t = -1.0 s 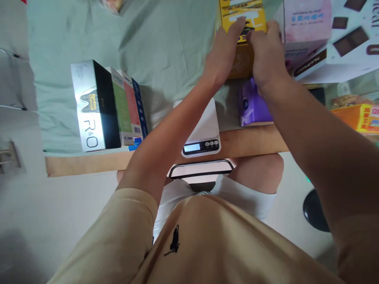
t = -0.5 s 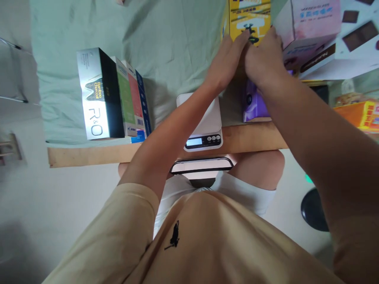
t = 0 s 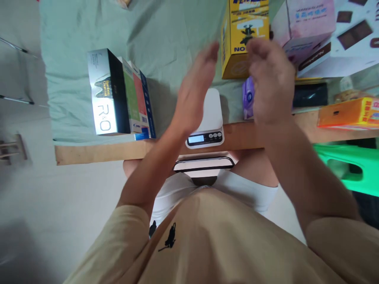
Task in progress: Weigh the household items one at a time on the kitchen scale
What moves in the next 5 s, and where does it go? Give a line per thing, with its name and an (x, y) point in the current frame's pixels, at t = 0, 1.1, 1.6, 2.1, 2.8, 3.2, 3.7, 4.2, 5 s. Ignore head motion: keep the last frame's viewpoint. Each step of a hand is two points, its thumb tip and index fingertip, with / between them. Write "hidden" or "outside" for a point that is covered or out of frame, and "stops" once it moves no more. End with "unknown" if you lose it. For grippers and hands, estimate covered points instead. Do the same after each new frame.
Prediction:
silver and black R&O box: (108, 93) (109, 99) (134, 97) (210, 101) (203, 107) (203, 107) (203, 107) (202, 106) (274, 79)
right hand: (246, 77)/(241, 60) (114, 154)/(128, 116) (147, 164)/(155, 116) (213, 140)/(217, 112) (217, 142)/(220, 122) (231, 130)/(232, 141) (214, 134)/(221, 127) (193, 130)/(202, 106) (276, 126)/(274, 87)

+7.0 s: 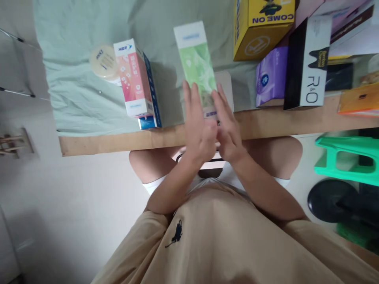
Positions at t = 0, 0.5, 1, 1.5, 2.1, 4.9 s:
green toothpaste box: (197, 69) (214, 90) (333, 64) stops
left hand: (209, 128)/(195, 80) (220, 134)/(212, 100) (187, 132)/(180, 145) (194, 130)/(186, 143) (189, 129)/(185, 140) (241, 143)/(245, 113)
right hand: (216, 131)/(210, 90) (223, 135)/(218, 110) (247, 126)/(249, 139) (242, 125)/(246, 138) (237, 124)/(243, 137) (237, 145)/(223, 130)

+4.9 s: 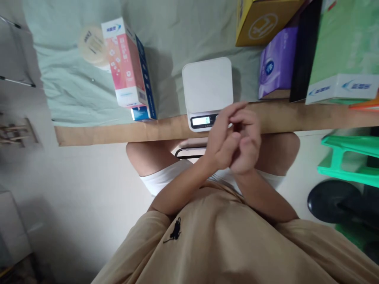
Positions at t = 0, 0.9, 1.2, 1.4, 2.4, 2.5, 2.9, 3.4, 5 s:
pink toothpaste box: (123, 63) (125, 64) (145, 57) (169, 50) (211, 89) (211, 89) (211, 89) (211, 89) outside
left hand: (234, 136)/(242, 103) (132, 103)/(131, 86) unknown
right hand: (230, 138)/(216, 122) (130, 107)/(136, 85) unknown

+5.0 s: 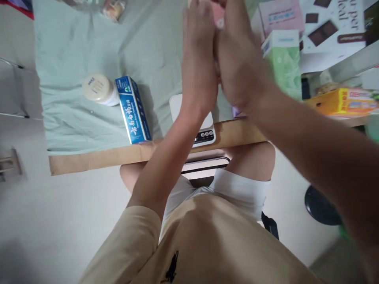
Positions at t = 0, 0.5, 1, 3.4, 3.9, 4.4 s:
pink toothpaste box: (217, 16) hidden hidden (229, 30) stops
blue toothpaste box: (133, 110) (133, 110) (133, 110) (132, 113) (181, 109) (194, 115)

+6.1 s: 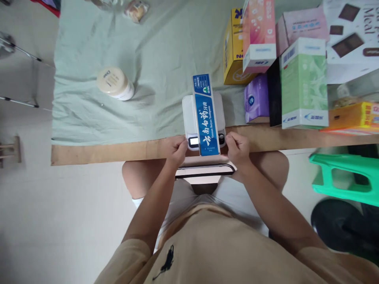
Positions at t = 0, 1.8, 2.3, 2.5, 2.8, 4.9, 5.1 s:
blue toothpaste box: (206, 114) (282, 16) (283, 5) (279, 10) (272, 63) stops
cream Dove jar: (115, 84) (115, 84) (115, 84) (115, 84) (115, 84) (110, 72) (142, 74)
right hand: (225, 134)/(233, 147) (317, 43)/(300, 26) unknown

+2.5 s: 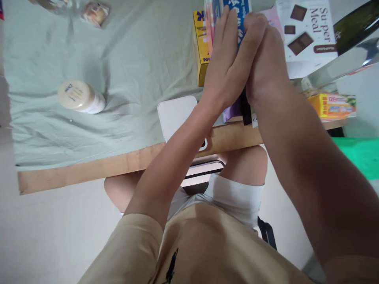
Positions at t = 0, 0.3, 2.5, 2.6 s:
blue toothpaste box: (236, 16) (238, 65) stops
cream Dove jar: (80, 97) (80, 97) (72, 87) (107, 87)
left hand: (240, 20)/(248, 11) (193, 84)/(189, 67) (28, 96)/(37, 84) (59, 97)/(65, 84)

